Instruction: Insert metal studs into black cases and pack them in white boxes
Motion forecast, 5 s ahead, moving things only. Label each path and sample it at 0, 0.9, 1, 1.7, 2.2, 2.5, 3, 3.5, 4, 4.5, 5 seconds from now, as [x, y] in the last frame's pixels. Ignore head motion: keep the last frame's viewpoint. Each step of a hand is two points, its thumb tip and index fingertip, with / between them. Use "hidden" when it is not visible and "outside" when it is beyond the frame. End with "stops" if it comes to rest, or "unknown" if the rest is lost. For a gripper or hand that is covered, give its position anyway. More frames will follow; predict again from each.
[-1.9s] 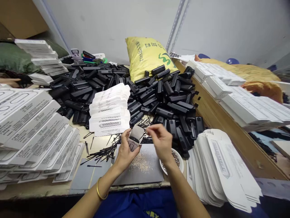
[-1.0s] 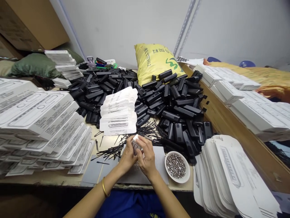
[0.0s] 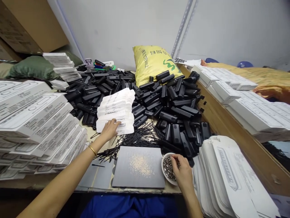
white product box: [116, 126] [116, 138] stops
black plastic case: hidden [143, 120] [144, 120] [138, 132] [137, 143] [135, 143] [136, 143] [135, 140] [138, 139] [142, 137] [154, 154]
left hand: [116, 133]/[120, 123] [144, 124]/[141, 120] [145, 125]/[143, 121] [141, 133]/[140, 128] [137, 141]/[140, 138] [136, 142]/[138, 139] [138, 143]/[138, 141] [137, 140]/[136, 135] [142, 139]/[142, 137] [147, 141]/[146, 134] [133, 147]/[126, 132]
right hand: [173, 158]/[171, 159] [170, 157]/[168, 160] [173, 157]/[170, 158] [156, 148]/[155, 146] [151, 151]/[149, 151] [150, 151]/[148, 151] [149, 155]/[148, 159] [154, 155]/[152, 157] [166, 153]/[165, 155] [161, 147]/[163, 142] [147, 151]/[153, 150]

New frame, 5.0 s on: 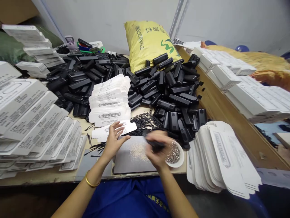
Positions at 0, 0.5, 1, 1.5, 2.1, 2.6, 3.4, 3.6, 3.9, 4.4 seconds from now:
white product box: [113, 130] [113, 130] [113, 130] [113, 130] [113, 130] [115, 131] [132, 156] [136, 163] [136, 163] [140, 151]
black plastic case: [155, 144] [151, 135] [150, 138] [137, 175] [151, 145] [147, 141] [147, 141] hidden hidden hidden
left hand: [132, 138]/[122, 124] [130, 133]/[129, 129] [144, 146]/[145, 139] [109, 146]/[112, 142] [128, 140]/[133, 142] [117, 138]/[115, 128] [138, 139]/[136, 128] [142, 142]/[138, 131] [143, 145]/[133, 128] [139, 153]/[137, 133]
right hand: [147, 141]/[152, 139] [157, 128]/[157, 129] [162, 129]/[159, 125] [136, 162]/[137, 168] [162, 128]/[160, 133] [127, 132]/[130, 130] [143, 130]/[144, 129] [144, 132]/[144, 135] [143, 131]/[143, 133] [149, 129]/[147, 132]

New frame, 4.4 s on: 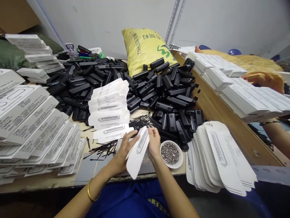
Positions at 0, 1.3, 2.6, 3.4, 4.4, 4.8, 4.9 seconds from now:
white product box: [138, 151] [133, 136] [132, 144] [7, 85] [21, 89] stops
black plastic case: hidden hidden hidden hidden [147, 105] [153, 107] [148, 109]
left hand: [138, 153]/[135, 134] [134, 143]/[131, 128] [137, 148]/[133, 133] [47, 78]/[19, 69] [141, 110]/[142, 100] [153, 110]/[153, 105] [147, 114]/[148, 107]
right hand: [147, 130]/[145, 133] [149, 120]/[148, 120] [134, 147]/[131, 138] [165, 148]/[163, 146] [165, 149]/[164, 151] [167, 148]/[165, 148] [167, 145]/[166, 146]

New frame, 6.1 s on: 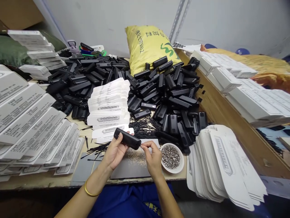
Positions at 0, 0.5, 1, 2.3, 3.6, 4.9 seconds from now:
white product box: [108, 132] [108, 132] [108, 132] [125, 159] [129, 148] [135, 130]
black plastic case: [127, 139] [128, 137] [115, 143] hidden [137, 135] hidden
left hand: [123, 134]/[124, 130] [123, 132]/[124, 129] [129, 145]/[126, 137] [133, 141]/[139, 137] [136, 153]/[132, 138] [138, 136]/[131, 121]
right hand: [144, 145]/[142, 148] [144, 147]/[142, 148] [153, 146]/[150, 146] [144, 132]/[148, 132] [142, 134]/[137, 132] [153, 120]/[151, 120]

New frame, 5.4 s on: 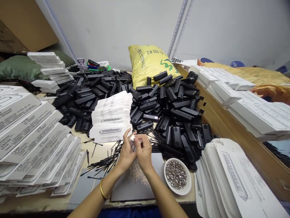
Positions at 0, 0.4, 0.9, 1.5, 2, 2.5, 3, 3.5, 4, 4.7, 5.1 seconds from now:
white product box: [111, 133] [111, 133] [111, 133] [111, 133] [111, 133] [111, 133] [111, 133] [111, 133] [110, 133] [124, 167] [138, 176]
black plastic case: [145, 126] [145, 126] [145, 126] [145, 126] [143, 128] [135, 144] [134, 146] [144, 148] [140, 156] [140, 156] hidden
right hand: [135, 138]/[133, 140] [136, 147]/[133, 142] [162, 144]/[159, 142] [172, 167]/[171, 171] [165, 153]/[166, 154] [152, 152]/[151, 151] [151, 154]/[148, 155] [173, 151]/[171, 151] [124, 139]/[125, 136] [145, 137]/[148, 136] [145, 144]/[145, 144]

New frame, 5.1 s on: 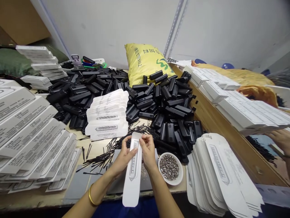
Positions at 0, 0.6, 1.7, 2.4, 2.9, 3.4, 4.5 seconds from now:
white product box: [133, 168] [130, 176] [129, 145] [135, 145] [135, 148] [131, 148] hidden
left hand: [139, 148]/[131, 136] [137, 149]/[128, 137] [133, 154]/[131, 139] [138, 151]/[134, 134] [138, 153]/[138, 142] [137, 150]/[132, 132] [101, 131]/[100, 115]
right hand: [140, 139]/[140, 140] [142, 144]/[140, 145] [143, 132]/[140, 133] [154, 131]/[156, 131] [142, 138]/[144, 134] [138, 143]/[135, 141] [173, 153]/[171, 152]

